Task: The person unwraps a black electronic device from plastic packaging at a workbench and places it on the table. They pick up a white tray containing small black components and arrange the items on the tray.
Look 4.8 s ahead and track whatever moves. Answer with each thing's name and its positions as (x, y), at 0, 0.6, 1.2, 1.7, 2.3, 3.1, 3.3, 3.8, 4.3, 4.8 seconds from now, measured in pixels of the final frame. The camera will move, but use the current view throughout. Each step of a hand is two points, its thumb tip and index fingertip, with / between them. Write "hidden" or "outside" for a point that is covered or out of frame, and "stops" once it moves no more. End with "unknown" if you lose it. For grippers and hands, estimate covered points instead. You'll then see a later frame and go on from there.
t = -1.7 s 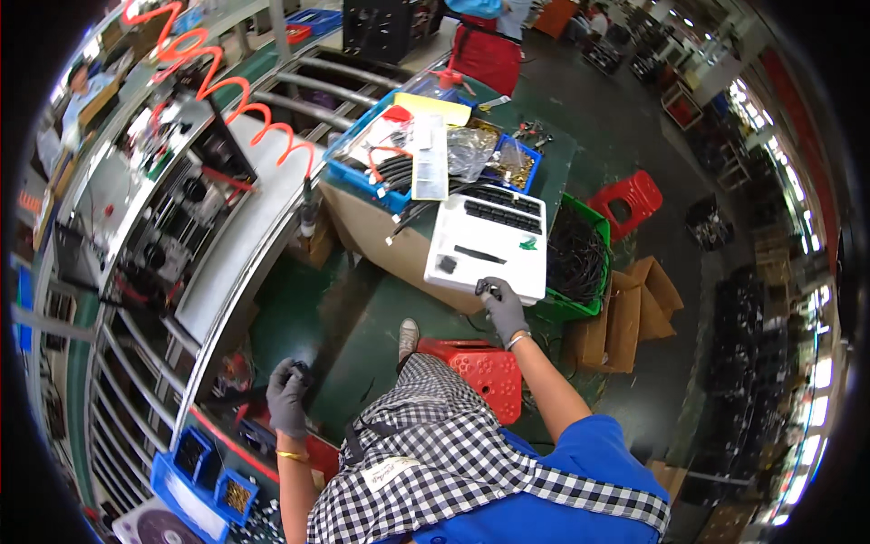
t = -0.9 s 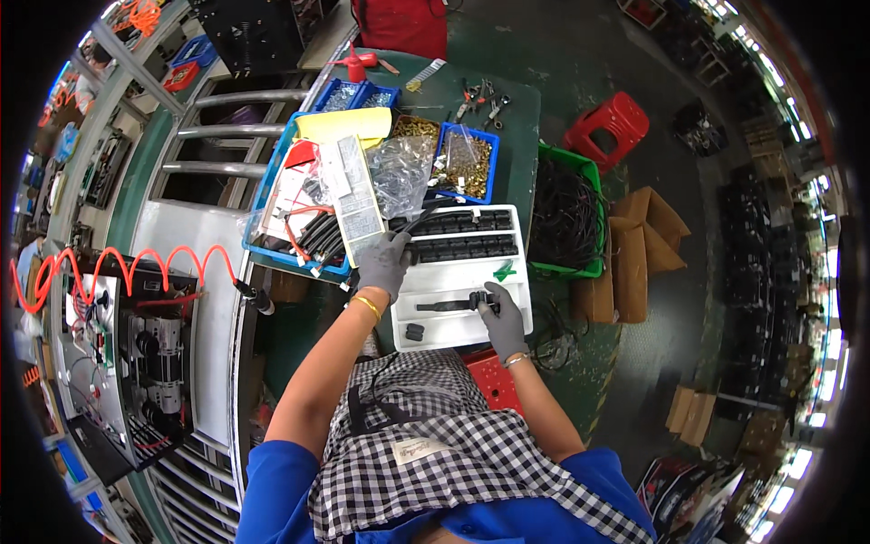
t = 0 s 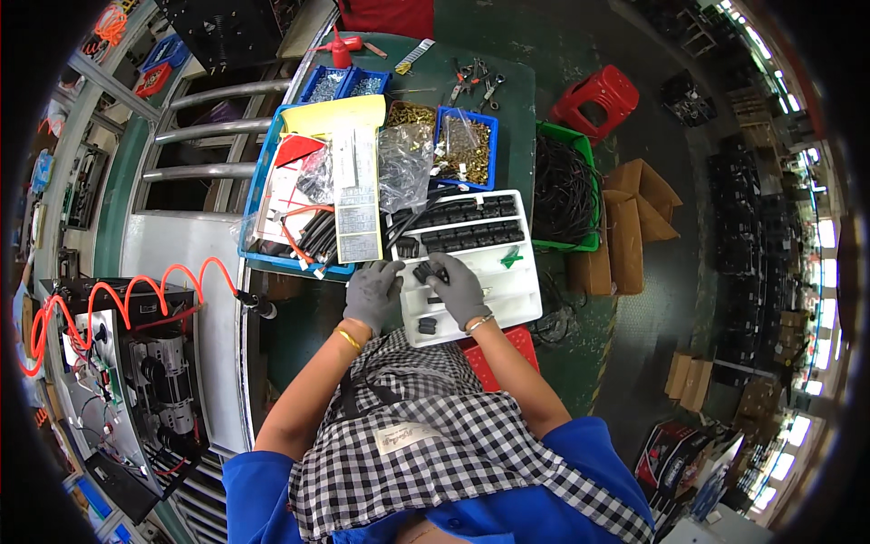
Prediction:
black cable with white connectors: (406, 219) (406, 219) (406, 219) (406, 219) (406, 219) (417, 209) (421, 206) (419, 208) (414, 212) (408, 216)
left hand: (398, 279)/(401, 266) (411, 292)/(417, 272) (409, 331)/(411, 318) (371, 342)/(369, 332) (349, 353)/(342, 337) (364, 298)/(367, 292) (359, 299)/(361, 292) (363, 296)/(359, 287) (380, 298)/(376, 286) (383, 289)/(383, 282)
right hand: (434, 280)/(436, 256) (481, 282)/(479, 263) (493, 290)/(495, 281) (464, 274)/(464, 264) (482, 212)/(486, 193) (502, 176)/(506, 176) (517, 163)/(518, 162) (507, 173)/(509, 163) (503, 190)/(508, 172) (412, 239)/(408, 223)

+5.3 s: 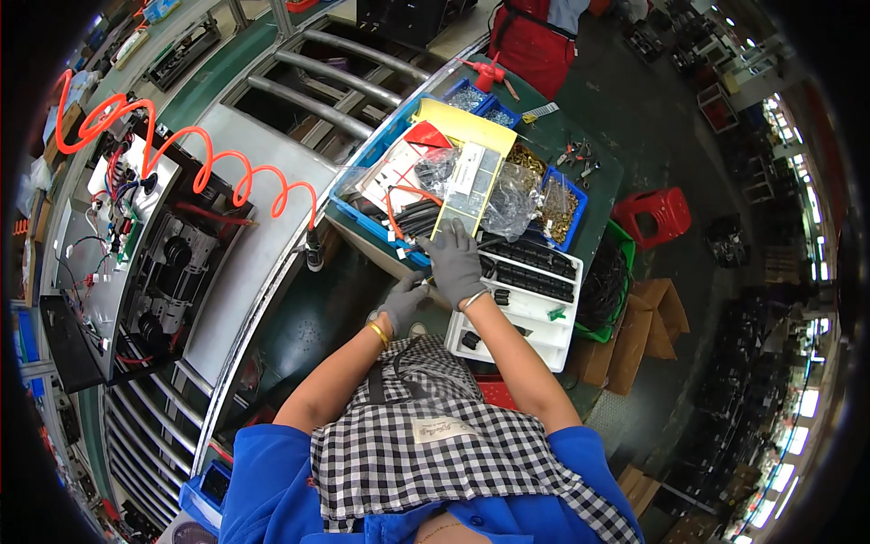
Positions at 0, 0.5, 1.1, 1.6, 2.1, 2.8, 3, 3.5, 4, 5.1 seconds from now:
left hand: (426, 286)/(426, 275) (410, 286)/(409, 275) (431, 282)/(433, 275) (350, 329)/(352, 323) (337, 353)/(336, 349) (335, 367)/(331, 361) stops
right hand: (434, 256)/(424, 240) (488, 260)/(485, 248) (534, 319)/(534, 309) (534, 324)/(534, 314) (449, 279)/(452, 272) (470, 247)/(467, 245) (453, 259)/(450, 257) (446, 261)/(448, 256) (438, 244)/(436, 233) (428, 232)/(421, 216)

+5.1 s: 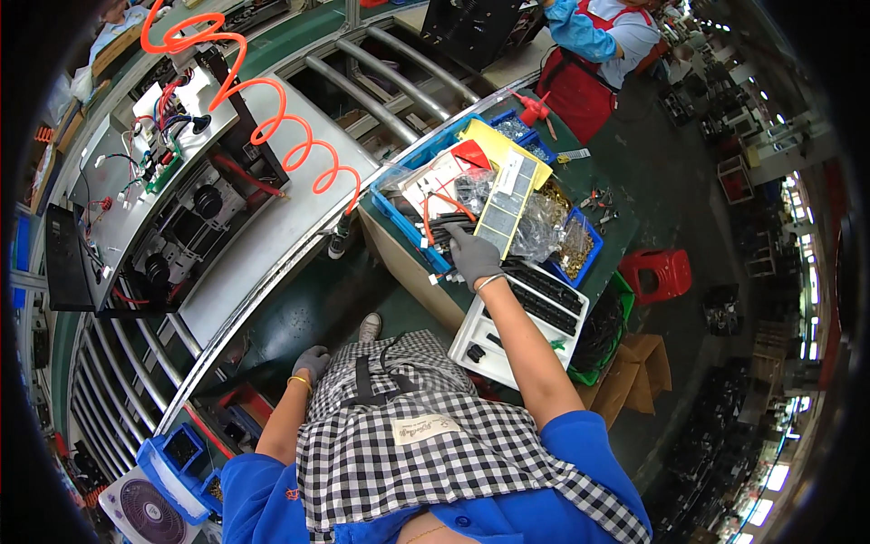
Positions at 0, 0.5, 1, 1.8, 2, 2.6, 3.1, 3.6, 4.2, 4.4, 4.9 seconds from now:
right hand: (454, 244)/(450, 228) (452, 236)/(448, 219) (448, 237)/(442, 214) (498, 365)/(498, 356) (498, 364)/(498, 355) (496, 360)/(496, 351) (561, 324)/(571, 314) (564, 316)/(572, 309) (572, 321)/(573, 312) (570, 317)/(571, 309) (560, 316)/(575, 305)

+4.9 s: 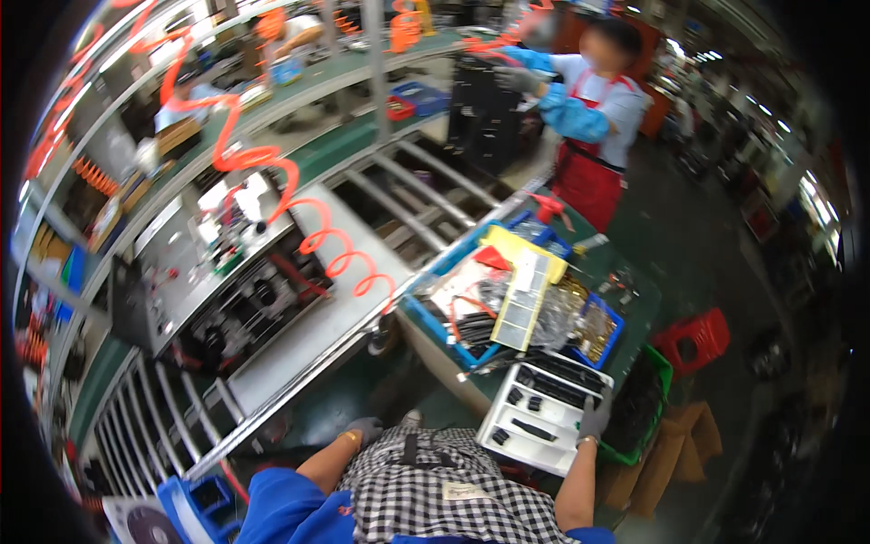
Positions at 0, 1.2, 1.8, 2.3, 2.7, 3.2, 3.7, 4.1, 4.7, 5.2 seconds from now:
right hand: (589, 400)/(604, 387) (598, 403)/(611, 389) (595, 405)/(611, 387) (594, 405)/(610, 389) (596, 405)/(610, 388) (594, 404)/(609, 388) (591, 404)/(606, 387) (592, 403)/(607, 387) (595, 420)/(603, 405) (575, 417)/(584, 404)

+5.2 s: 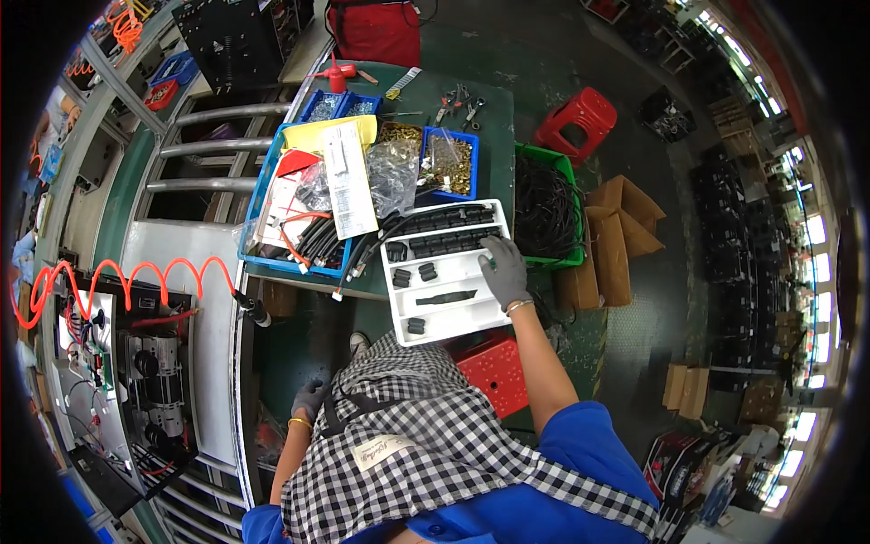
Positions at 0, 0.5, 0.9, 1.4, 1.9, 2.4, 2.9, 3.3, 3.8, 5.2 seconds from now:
right hand: (482, 259)/(483, 241) (406, 261)/(404, 249) (435, 244)/(436, 239) (430, 248)/(427, 241) (501, 257)/(501, 239) (509, 252)/(507, 233) (508, 251)/(505, 235) (508, 249)/(503, 231) (505, 246)/(502, 229) (489, 246)/(482, 231)

